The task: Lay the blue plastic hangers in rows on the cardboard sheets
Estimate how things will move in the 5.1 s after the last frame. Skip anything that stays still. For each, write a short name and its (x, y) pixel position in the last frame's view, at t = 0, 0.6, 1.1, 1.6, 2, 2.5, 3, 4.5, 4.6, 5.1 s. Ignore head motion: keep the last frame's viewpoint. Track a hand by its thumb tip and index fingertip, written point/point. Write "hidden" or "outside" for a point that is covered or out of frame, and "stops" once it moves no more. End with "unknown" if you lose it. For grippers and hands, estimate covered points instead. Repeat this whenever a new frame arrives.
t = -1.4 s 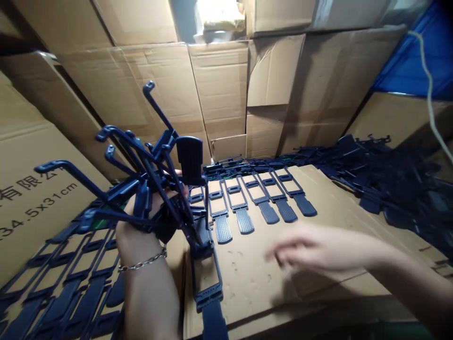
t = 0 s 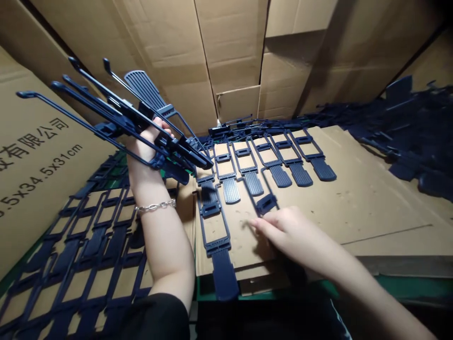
bunch of blue plastic hangers: (134, 123) (130, 122) (135, 127) (141, 127) (143, 128) (142, 129) (147, 130) (150, 137) (157, 135) (173, 133)
blue plastic hanger: (275, 227) (247, 242) (248, 248) (246, 250) (243, 250) (248, 240) stops
blue plastic hanger: hidden hidden hidden hidden hidden hidden (209, 113) (281, 236) (281, 235) (279, 229)
left hand: (159, 121)/(161, 124) (159, 120)/(160, 123) (162, 121)/(163, 124) (168, 123)/(164, 123) (174, 122)/(174, 124) (182, 123)/(174, 123) (191, 124)/(185, 118) (193, 129)/(198, 120) (197, 125)/(199, 114) (217, 129)/(219, 117)
right hand: (252, 219)/(269, 245) (226, 216)/(234, 226) (222, 210)/(225, 192) (226, 218)/(225, 195) (220, 224)/(219, 201) (233, 203)/(242, 178) (214, 164)/(222, 167) (280, 209)/(262, 210) (277, 213)/(260, 213) (278, 194)/(257, 192)

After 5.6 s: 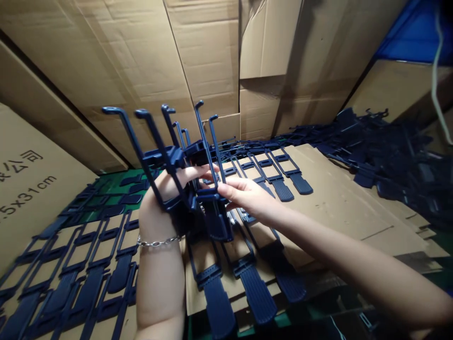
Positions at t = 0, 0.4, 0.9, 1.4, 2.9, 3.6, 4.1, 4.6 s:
bunch of blue plastic hangers: (173, 170) (165, 173) (135, 166) (150, 167) (189, 171) (190, 174) (153, 164) (154, 166)
blue plastic hanger: (211, 192) (249, 191) (302, 236) (307, 235) hidden (291, 237) stops
blue plastic hanger: hidden hidden hidden hidden (232, 199) (310, 194) (337, 212) (335, 227)
left hand: (207, 168)/(212, 165) (200, 164)/(204, 156) (171, 159)/(171, 147) (184, 160)/(185, 149) (226, 163)/(229, 175) (215, 165)/(227, 170) (172, 147)/(189, 152) (175, 148)/(191, 152)
right hand: (214, 189)/(211, 197) (260, 171)/(255, 185) (288, 234)/(297, 210) (292, 231)/(300, 207) (238, 221)/(229, 212) (324, 194)/(290, 193) (345, 210)/(327, 213) (330, 230)/(333, 220)

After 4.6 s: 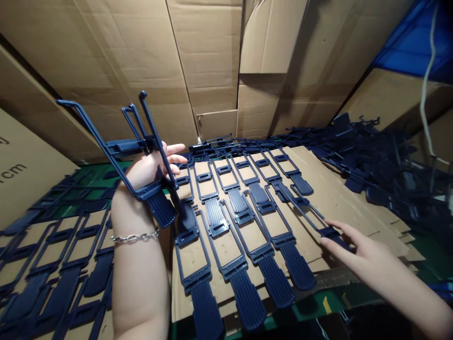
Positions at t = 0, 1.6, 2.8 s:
bunch of blue plastic hangers: (142, 161) hidden (109, 180)
blue plastic hanger: (326, 230) hidden (308, 230)
blue plastic hanger: hidden (245, 196) (344, 219)
right hand: (322, 234)/(324, 224) (253, 245)/(258, 221) (341, 228)/(346, 221)

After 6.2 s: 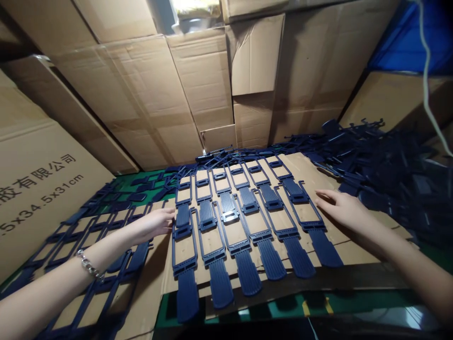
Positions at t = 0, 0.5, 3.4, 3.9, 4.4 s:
cardboard sheet: (255, 215) (252, 215) (82, 282) (91, 284) (98, 286)
left hand: (180, 213)/(183, 208) (169, 212)/(175, 209) unknown
right hand: (317, 200)/(316, 194) (330, 193)/(326, 190) (174, 238)/(168, 235) (169, 239)/(168, 233) (214, 200)/(209, 203)

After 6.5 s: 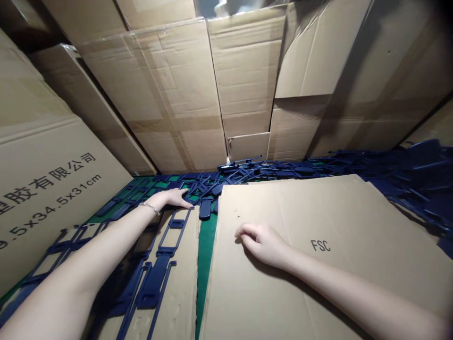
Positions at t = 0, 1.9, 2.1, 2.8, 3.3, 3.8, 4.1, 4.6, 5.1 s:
handful of blue plastic hangers: hidden (139, 195) (130, 188) (164, 199) (161, 200) (153, 179) (174, 168) (195, 189) (196, 186)

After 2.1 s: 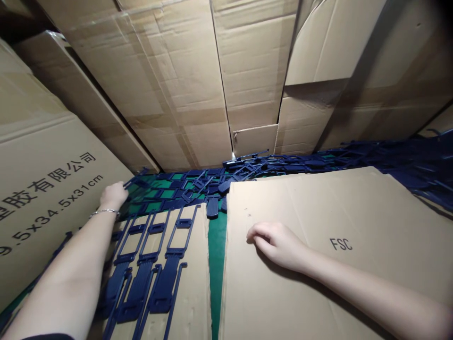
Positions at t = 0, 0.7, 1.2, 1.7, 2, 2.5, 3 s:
handful of blue plastic hangers: (133, 187) (168, 197) (166, 198) (156, 177) (177, 165) (200, 186) (201, 183)
left hand: (129, 191)/(127, 189) (156, 201)/(165, 197) (156, 201)/(160, 198) (148, 180)/(156, 173) (168, 167)/(173, 160) (199, 187)/(196, 186) (195, 183)/(197, 179)

